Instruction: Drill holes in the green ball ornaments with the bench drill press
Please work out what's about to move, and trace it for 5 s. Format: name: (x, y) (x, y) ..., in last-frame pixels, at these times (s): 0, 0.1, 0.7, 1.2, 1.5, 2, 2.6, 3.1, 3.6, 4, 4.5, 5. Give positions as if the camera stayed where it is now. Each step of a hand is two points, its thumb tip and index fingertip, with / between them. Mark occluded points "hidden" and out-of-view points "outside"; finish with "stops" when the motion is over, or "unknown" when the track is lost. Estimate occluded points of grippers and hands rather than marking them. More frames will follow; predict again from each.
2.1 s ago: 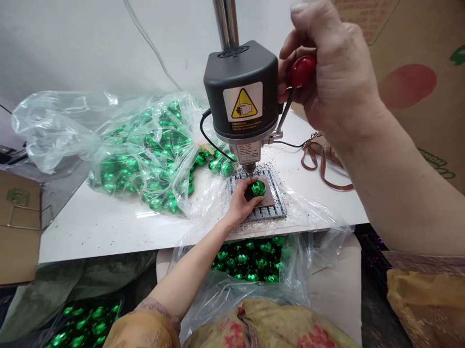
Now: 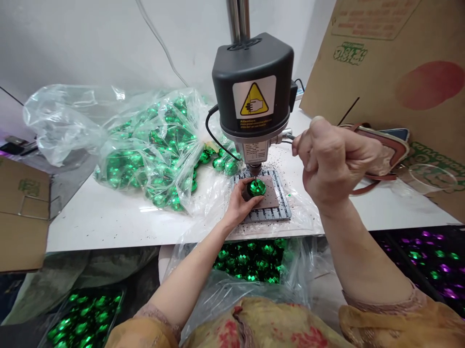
shiny green ball ornament: (257, 188) (257, 187) (258, 188) (257, 187) (249, 221) hidden hidden hidden hidden hidden hidden hidden
shiny green ball ornament: (219, 164) (219, 164) (219, 164) (219, 164) (219, 164) (219, 164) (213, 179) (235, 185) (244, 180) (251, 182) (257, 187) (258, 188)
drill press lever with red knob: (312, 147) (314, 148) (314, 158) (318, 139) (320, 100) (319, 107) (317, 108) (317, 107) (317, 106) (318, 104) (319, 104) (316, 144)
left hand: (263, 195)/(254, 179) (263, 195)/(254, 179) (263, 195)/(254, 179) (264, 194)/(254, 179) (258, 232)/(252, 214) (211, 179)/(217, 172) (204, 168)/(210, 168) (236, 178)/(231, 174) (246, 181)/(239, 172) (256, 187)/(247, 175) (264, 194)/(255, 180) (264, 195)/(254, 181)
right hand: (313, 119)/(316, 168) (312, 124)/(317, 170) (302, 156)/(315, 179) (309, 111)/(315, 157) (308, 46)/(321, 101) (314, 52)/(319, 109) (315, 46)/(313, 109) (320, 38)/(314, 111) (326, 38)/(317, 110) (323, 47)/(322, 111) (322, 46)/(318, 112) (323, 114)/(319, 163)

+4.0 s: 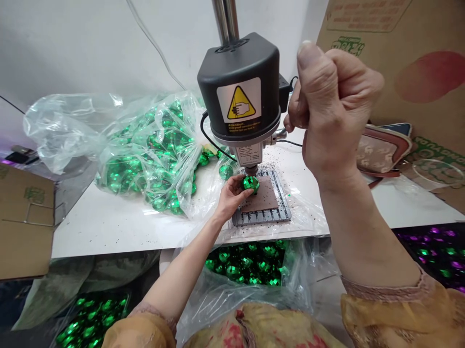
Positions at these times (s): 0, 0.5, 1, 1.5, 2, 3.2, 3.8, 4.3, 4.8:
shiny green ball ornament: (226, 171) (226, 171) (226, 171) (226, 171) (226, 171) (225, 172) (239, 183) (250, 184) (253, 187)
drill press lever with red knob: (311, 104) (311, 104) (308, 145) (306, 159) (302, 167) (303, 109) (305, 111) (307, 107) (307, 106)
left hand: (254, 190)/(245, 177) (263, 196)/(253, 182) (263, 197)/(252, 182) (263, 197)/(253, 183) (263, 197)/(253, 182) (228, 179)/(228, 166) (239, 181)/(233, 175) (255, 189)/(246, 177) (259, 193)/(250, 180)
right hand: (301, 50)/(311, 113) (300, 49)/(307, 114) (311, 117)/(313, 166) (302, 150)/(313, 179) (297, 165)/(308, 187) (307, 48)/(306, 116) (314, 48)/(306, 117) unknown

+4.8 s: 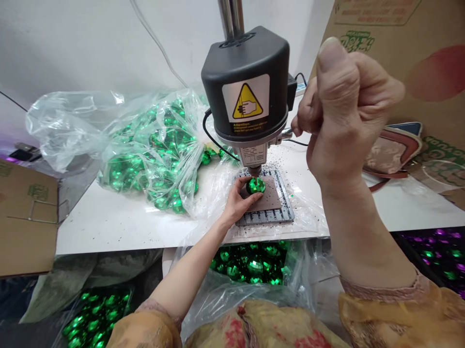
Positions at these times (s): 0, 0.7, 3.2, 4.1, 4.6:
shiny green ball ornament: (256, 187) (258, 189) (259, 191) (235, 244) hidden
drill press lever with red knob: (320, 104) (312, 84) (315, 156) (314, 105) (310, 104)
left hand: (262, 193)/(252, 179) (264, 198)/(254, 181) (264, 196)/(254, 181) (233, 237)/(236, 227) (220, 263)/(231, 263)
right hand: (328, 47)/(318, 119) (297, 16)/(311, 86) (312, 144)/(321, 175) (318, 32)/(314, 107) (322, 40)/(320, 105)

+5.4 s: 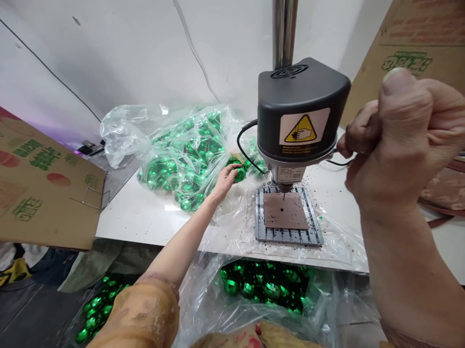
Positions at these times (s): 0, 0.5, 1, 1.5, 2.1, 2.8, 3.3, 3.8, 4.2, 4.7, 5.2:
shiny green ball ornament: (238, 173) (265, 198) (278, 200) (285, 205) (286, 204) (286, 205) (284, 203) hidden hidden hidden hidden
shiny green ball ornament: hidden (240, 166) (240, 166) (240, 166) (240, 166) (240, 166) (240, 166) (240, 166) (240, 166) (239, 165) (265, 194)
drill press lever with red knob: (369, 129) (382, 129) (388, 129) (387, 131) (371, 170) (361, 183) (383, 128) (368, 128) (368, 128) (374, 124) (380, 126)
left hand: (238, 169)/(242, 165) (268, 199)/(261, 188) (283, 206)/(276, 189) (293, 213)/(283, 193) (292, 215)/(283, 194) (292, 215)/(282, 194) (290, 213)/(279, 195) (249, 302)/(251, 276) (247, 206)/(250, 202) (245, 167)/(241, 163) (264, 190)/(256, 184)
right hand: (399, 73)/(378, 136) (417, 71)/(375, 133) (414, 63)/(378, 134) (438, 54)/(379, 132) (392, 146)/(383, 188) (360, 180)/(379, 207) (383, 76)/(375, 141) (407, 66)/(379, 118) (395, 72)/(378, 129) (395, 71)/(383, 134) (411, 71)/(377, 131)

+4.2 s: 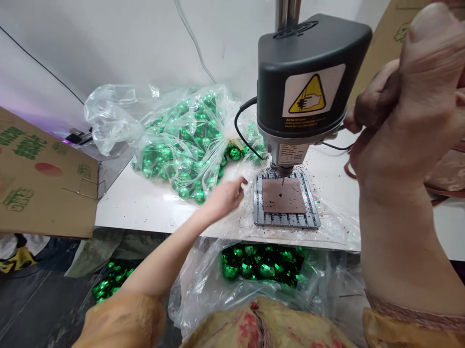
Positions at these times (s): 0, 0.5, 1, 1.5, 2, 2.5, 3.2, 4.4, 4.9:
shiny green ball ornament: (235, 153) (236, 151) (263, 180) (279, 185) (285, 189) (285, 189) (285, 189) hidden hidden
drill press lever with red knob: (381, 95) (390, 89) (399, 88) (410, 88) (407, 92) (379, 144) (369, 157) (385, 99) (390, 96)
left hand: (244, 193)/(247, 189) (242, 153)/(238, 149) (261, 176)/(253, 170) (282, 190)/(273, 176) (290, 199)/(279, 181) (291, 199)/(280, 180) (290, 199)/(279, 180) (255, 278)/(251, 262) (243, 197)/(245, 192)

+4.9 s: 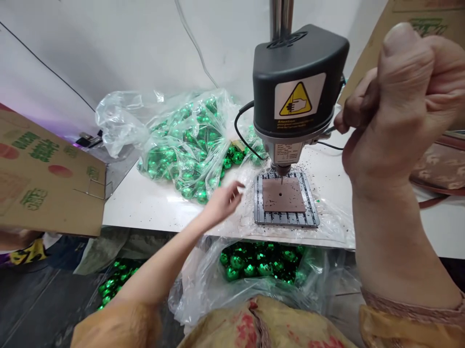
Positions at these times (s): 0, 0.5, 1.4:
shiny green ball ornament: hidden (237, 154) (277, 186)
drill press lever with red knob: (369, 99) (372, 96) (385, 92)
left hand: (243, 196)/(246, 191) (241, 151)/(235, 148) (280, 191)/(271, 178)
right hand: (396, 36)/(369, 103) (397, 34)/(363, 106) (414, 30)/(379, 109)

